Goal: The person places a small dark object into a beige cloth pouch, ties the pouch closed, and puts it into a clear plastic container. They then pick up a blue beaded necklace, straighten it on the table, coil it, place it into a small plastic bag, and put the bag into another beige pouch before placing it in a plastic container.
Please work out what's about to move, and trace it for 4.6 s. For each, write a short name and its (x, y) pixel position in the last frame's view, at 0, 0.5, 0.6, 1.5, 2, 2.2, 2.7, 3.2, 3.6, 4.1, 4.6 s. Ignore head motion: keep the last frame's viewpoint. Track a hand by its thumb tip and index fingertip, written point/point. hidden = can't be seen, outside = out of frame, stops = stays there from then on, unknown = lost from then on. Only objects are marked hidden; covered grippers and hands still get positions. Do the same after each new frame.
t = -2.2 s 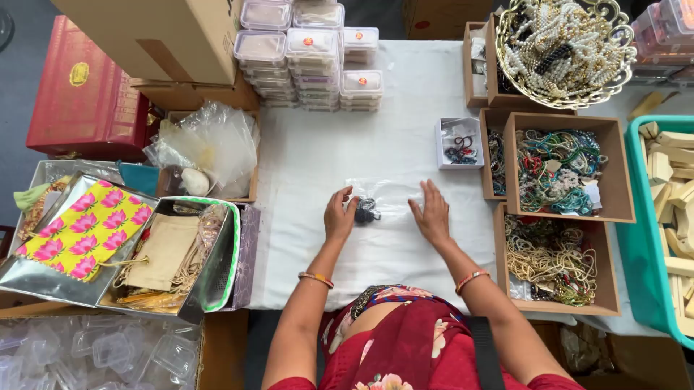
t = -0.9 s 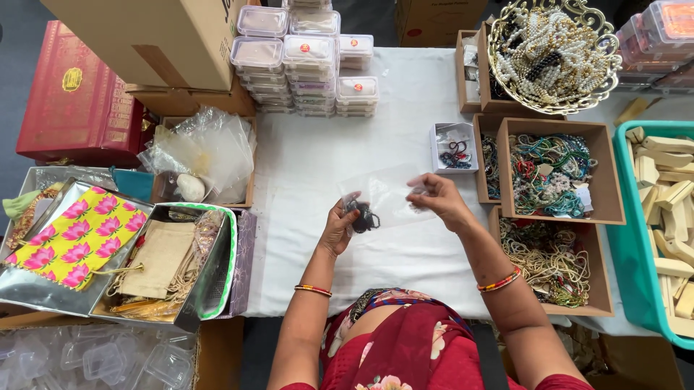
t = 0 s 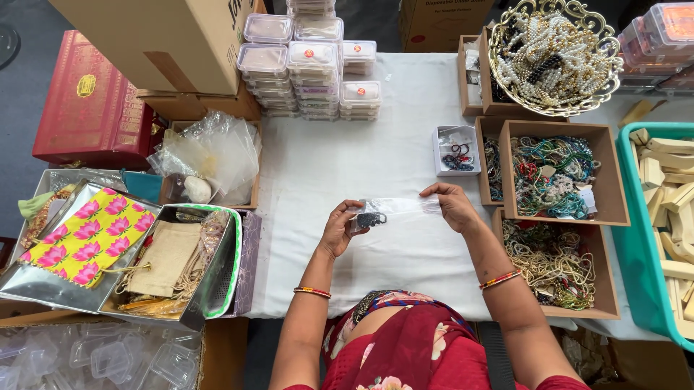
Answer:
small clear plastic bag of dark beads: (385, 212) (391, 206) (395, 203) (396, 202) (387, 222) (390, 225) (387, 224) (382, 210) (394, 206) (385, 233) (388, 232)
left hand: (356, 209)/(362, 205) (372, 214)/(370, 206) (376, 217)/(369, 202) (370, 207)/(383, 195) (387, 218)/(383, 205) (381, 215)/(382, 215) (377, 213)/(380, 211) (380, 214)/(367, 191) (389, 238)/(399, 228) (379, 231)/(377, 222) (202, 243)/(188, 232)
right hand: (428, 195)/(423, 193) (414, 193)/(404, 192) (402, 196)/(403, 189) (395, 207)/(394, 197) (394, 216)/(392, 210) (399, 213)/(395, 205) (405, 210)/(394, 209) (397, 208)/(398, 213) (397, 210)/(395, 197) (389, 228)/(387, 213) (395, 224)/(390, 218)

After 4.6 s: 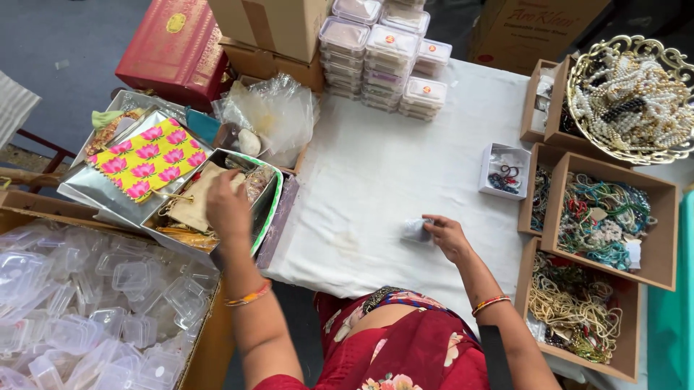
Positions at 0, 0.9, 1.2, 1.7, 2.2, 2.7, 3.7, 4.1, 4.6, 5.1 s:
small clear plastic bag of dark beads: (416, 230) (421, 232) (422, 228) (420, 215) (412, 221) hidden hidden hidden hidden hidden
beige cloth drawstring pouch: (206, 195) (244, 163) (376, 165) (391, 183) (394, 187) (408, 190) (418, 205) (415, 206) stops
left hand: (244, 187)/(235, 173) (234, 184)/(238, 173) (368, 196)/(368, 183) (389, 204)/(388, 200) (403, 215)/(413, 205) (412, 228)/(416, 223) (421, 231)/(392, 195) (402, 235)/(402, 221) (388, 235)/(392, 230) (385, 229)/(387, 221)
right hand: (425, 224)/(421, 217) (433, 227)/(428, 219) (434, 222)/(430, 215) (435, 217)/(437, 212) (414, 220)/(418, 215) (427, 215)/(431, 212) (427, 226)/(444, 208) (423, 218)/(420, 207) (418, 245)/(421, 231) (434, 237)/(434, 231)

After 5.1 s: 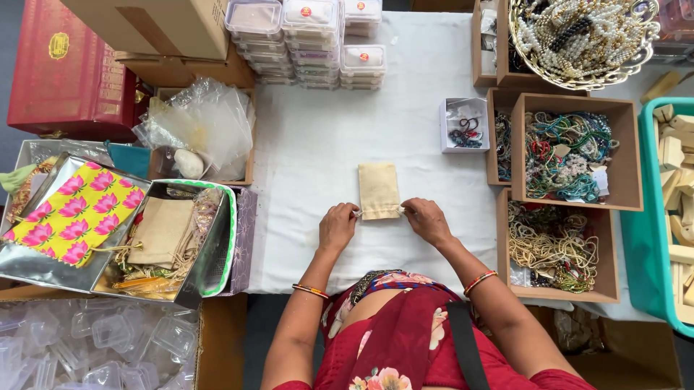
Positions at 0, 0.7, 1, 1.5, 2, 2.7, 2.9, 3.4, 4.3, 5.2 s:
beige cloth drawstring pouch: (378, 191) (379, 188) (381, 186) (380, 185) (383, 189) (387, 167) (385, 190) (387, 193) (385, 188) (395, 204)
left hand: (355, 216)/(355, 208) (372, 213)/(374, 212) (378, 219)/(381, 210) (380, 216)/(380, 203) (375, 210)/(385, 199) (380, 182)/(381, 167) (372, 209)/(380, 206) (379, 211)/(391, 205) (375, 187)/(376, 172) (396, 198)/(383, 204)
right hand: (406, 213)/(404, 206) (401, 212)/(397, 208) (393, 207)/(395, 205) (392, 208)/(386, 200) (397, 206)/(389, 199) (404, 181)/(400, 174) (401, 204)/(395, 201) (400, 207)/(399, 202) (393, 190)/(395, 179) (399, 194)/(401, 195)

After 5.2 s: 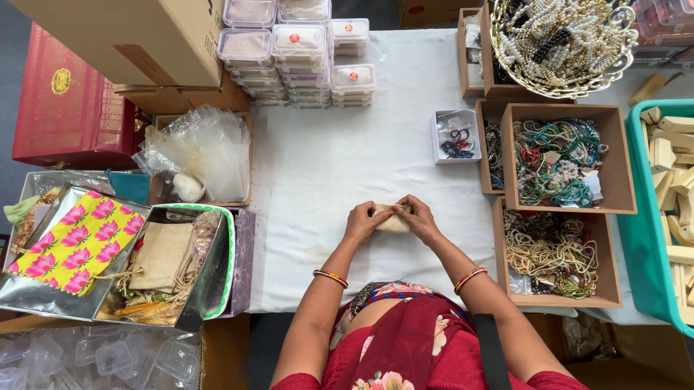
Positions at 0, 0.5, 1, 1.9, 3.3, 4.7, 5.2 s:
beige cloth drawstring pouch: (390, 218) (390, 219) (387, 226) (392, 226) (394, 230) (396, 213) (390, 203)
left hand: (391, 212)/(379, 219) (388, 214)/(369, 210) (385, 226)/(379, 220) (388, 220)/(375, 211) (385, 228)/(388, 224) (393, 207)/(388, 215) (388, 206)/(388, 203)
right hand: (393, 208)/(396, 209) (390, 208)/(398, 205) (390, 221)/(390, 218) (393, 216)/(397, 199) (393, 206)/(399, 199) (402, 191)/(400, 192) (406, 192)/(399, 185)

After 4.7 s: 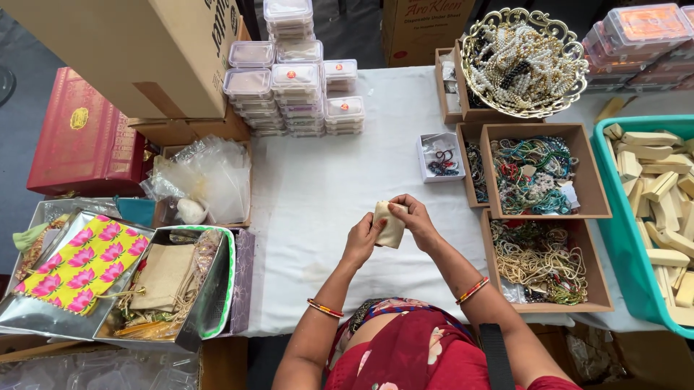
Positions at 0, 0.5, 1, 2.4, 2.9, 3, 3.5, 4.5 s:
beige cloth drawstring pouch: (389, 224) (382, 215) (380, 210) (374, 212) (370, 210) (373, 211) (376, 221) (378, 235)
left hand: (385, 218)/(381, 227) (380, 217)/(381, 215) (376, 215)/(362, 221) (369, 211)/(354, 200) (358, 213)/(366, 207) (359, 213)/(367, 206) (374, 217)/(359, 203) (374, 225)/(368, 227)
right hand: (393, 203)/(392, 204) (397, 202)/(390, 197) (384, 218)/(381, 209) (389, 211)/(392, 210) (391, 216)/(387, 210) (386, 230)/(382, 210) (388, 215)/(386, 203) (380, 235)/(381, 226)

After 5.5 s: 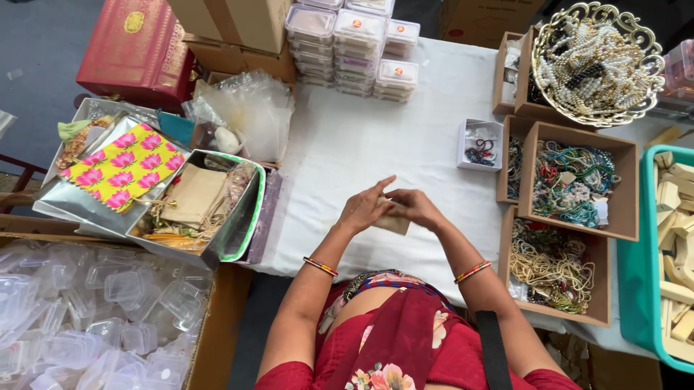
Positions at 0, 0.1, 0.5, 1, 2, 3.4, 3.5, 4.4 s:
beige cloth drawstring pouch: (391, 220) (383, 214) (384, 190) (386, 191) (399, 204) (368, 178) stops
clear plastic container with hinged lid: hidden hidden hidden (169, 287) (121, 284) (374, 180) (371, 183) (366, 177)
left hand: (391, 205)/(394, 174) (378, 199)/(376, 169) (132, 234)/(125, 235) (194, 296)/(153, 286) (131, 283)/(97, 298) (363, 201)/(362, 166) (361, 201)/(360, 169) (371, 174)/(349, 139)
right hand: (389, 212)/(385, 196) (382, 205)/(377, 196) (389, 188)/(391, 184) (392, 189)/(393, 186) (406, 199)/(409, 195) (373, 183)/(372, 182) (373, 193)/(372, 191) (378, 174)/(405, 146)

